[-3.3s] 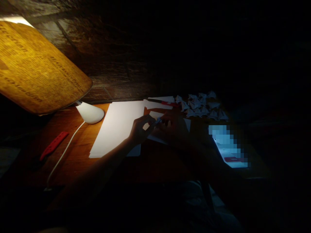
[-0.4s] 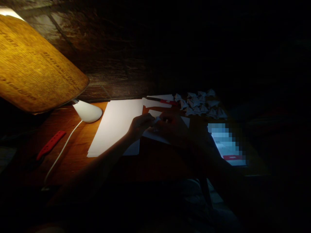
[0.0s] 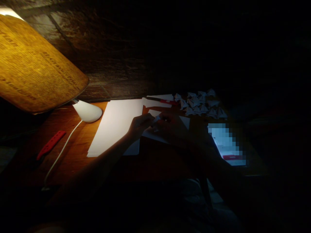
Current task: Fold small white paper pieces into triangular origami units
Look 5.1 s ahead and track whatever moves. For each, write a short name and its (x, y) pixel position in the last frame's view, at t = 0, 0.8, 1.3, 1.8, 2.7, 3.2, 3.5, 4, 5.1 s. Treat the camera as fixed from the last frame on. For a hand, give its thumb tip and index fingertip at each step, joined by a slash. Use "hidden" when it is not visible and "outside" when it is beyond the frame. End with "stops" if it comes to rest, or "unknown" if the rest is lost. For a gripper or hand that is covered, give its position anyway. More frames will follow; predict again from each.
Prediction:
left hand: (155, 122)/(154, 124) (155, 122)/(155, 126) (155, 123)/(155, 126) (155, 123)/(155, 126) (152, 124)/(149, 127) (153, 124)/(150, 128) (154, 126)/(150, 130) (155, 127)/(150, 130) (156, 122)/(151, 124)

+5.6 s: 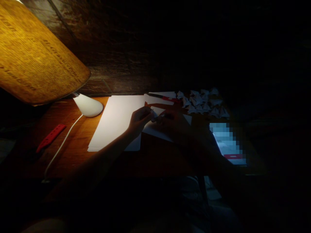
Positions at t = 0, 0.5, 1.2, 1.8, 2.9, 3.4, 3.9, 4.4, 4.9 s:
left hand: (155, 113)/(153, 116) (158, 117)/(154, 121) (157, 119)/(152, 121) (155, 118)/(152, 120) (150, 112)/(148, 114) (158, 119)/(155, 120) stops
right hand: (155, 118)/(158, 121) (154, 117)/(160, 122) (157, 121)/(159, 122) (156, 122)/(159, 123) (162, 108)/(160, 115) (158, 116)/(159, 120) (157, 115)/(161, 121) (176, 123)/(181, 127) (185, 129)/(188, 134)

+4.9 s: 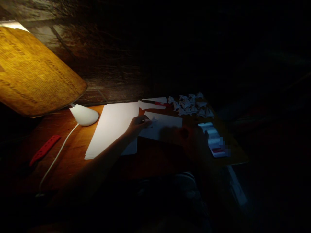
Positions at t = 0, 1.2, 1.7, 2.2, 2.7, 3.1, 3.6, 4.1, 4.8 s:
left hand: (153, 122)/(148, 125) (152, 122)/(150, 123) (152, 123)/(148, 124) (150, 118)/(144, 118) (148, 119)/(144, 122) (148, 118)/(144, 122) (151, 119)/(146, 120) (150, 122)/(152, 123) (150, 127)/(154, 128)
right hand: (177, 130)/(180, 134) (152, 118)/(154, 122) (151, 120)/(151, 124) (147, 119)/(151, 122) (152, 119)/(154, 121) (151, 118)/(155, 120) (151, 118)/(152, 113) (156, 119)/(156, 119) (157, 124)/(155, 125)

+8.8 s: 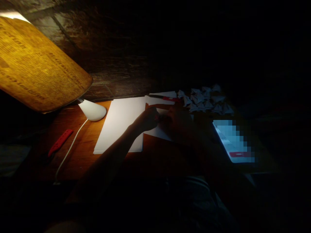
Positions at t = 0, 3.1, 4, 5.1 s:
left hand: (156, 120)/(157, 121) (158, 118)/(159, 115) (159, 119)/(160, 114) (157, 123)/(157, 119)
right hand: (165, 119)/(167, 121) (160, 125)/(158, 115) (165, 123)/(160, 112) (162, 126)/(164, 113)

